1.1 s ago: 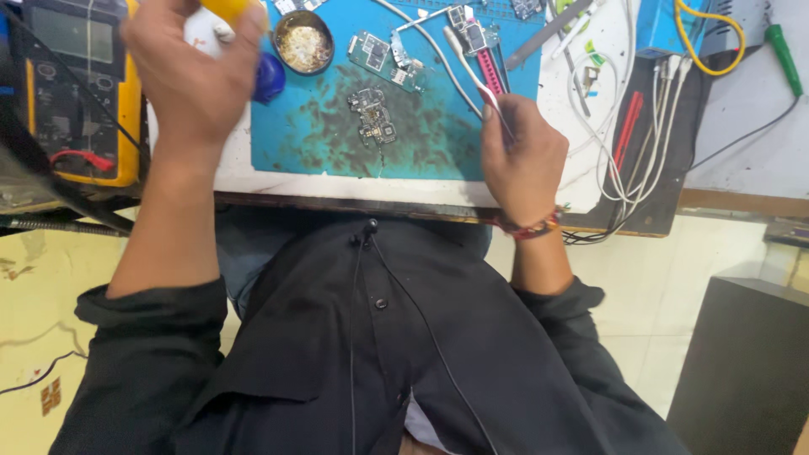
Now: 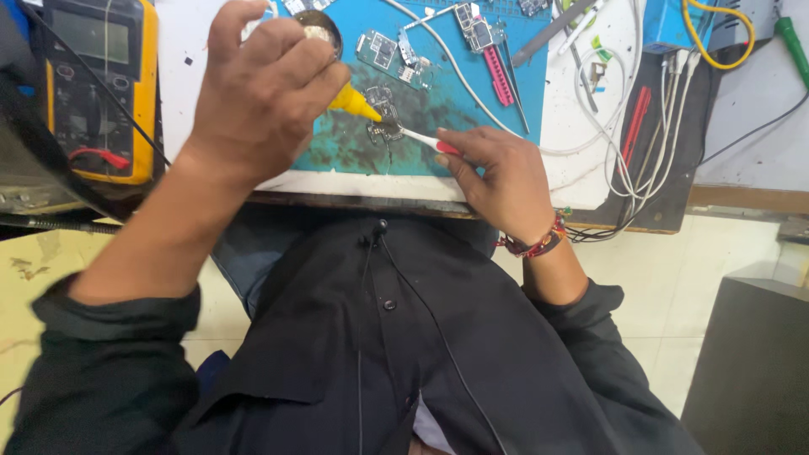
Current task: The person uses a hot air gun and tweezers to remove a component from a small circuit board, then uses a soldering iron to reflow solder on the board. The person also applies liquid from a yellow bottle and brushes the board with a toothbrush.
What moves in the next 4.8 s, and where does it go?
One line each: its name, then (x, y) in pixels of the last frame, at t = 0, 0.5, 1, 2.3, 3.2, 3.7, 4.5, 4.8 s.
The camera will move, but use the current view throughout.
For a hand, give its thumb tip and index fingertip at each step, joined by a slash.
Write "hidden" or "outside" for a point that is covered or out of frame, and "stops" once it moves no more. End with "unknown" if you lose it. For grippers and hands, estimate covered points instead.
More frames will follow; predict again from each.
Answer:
yellow squeeze bottle: (331, 91) (190, 14) (183, 21) stops
white and red toothbrush: (446, 148) (447, 137) (415, 126) (410, 120) (430, 114) (415, 124) stops
left hand: (310, 81)/(327, 74) (230, 21)/outside (278, 87)/(169, 43) (389, 148)/(337, 54) (387, 158)/(360, 68) (387, 156)/(361, 68) (387, 158)/(361, 74) (385, 159)/(360, 75)
right hand: (446, 160)/(441, 135) (453, 149)/(448, 127) (434, 153)/(413, 127) (429, 136)/(409, 112) (417, 116)/(443, 122) (392, 125)/(425, 129) (398, 130)/(440, 130) (396, 125)/(437, 128)

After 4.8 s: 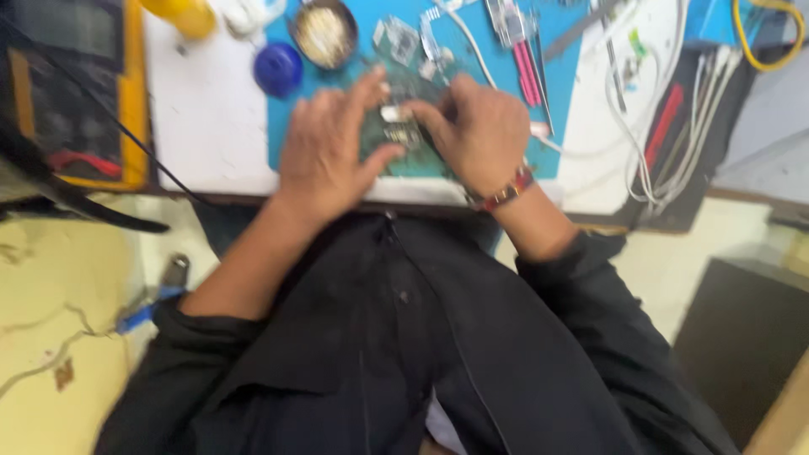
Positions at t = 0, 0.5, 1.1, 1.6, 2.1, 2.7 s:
yellow squeeze bottle: (183, 14) (183, 14) (183, 14) (183, 14) (266, 65) (331, 105)
white and red toothbrush: (434, 118) (449, 131) (581, 82) (616, 68) stops
metal tweezers: (542, 82) (542, 82) (542, 82) (544, 81) (599, 135) (475, 136)
left hand: (398, 156)/(377, 66) (402, 153)/(380, 63) (395, 149)/(390, 71) (239, 68)/(125, 25) unknown
right hand: (411, 118)/(455, 123) (409, 118)/(457, 126) (569, 71)/(583, 87) (541, 102)/(551, 98) (605, 112)/(605, 115) (445, 121)/(450, 106)

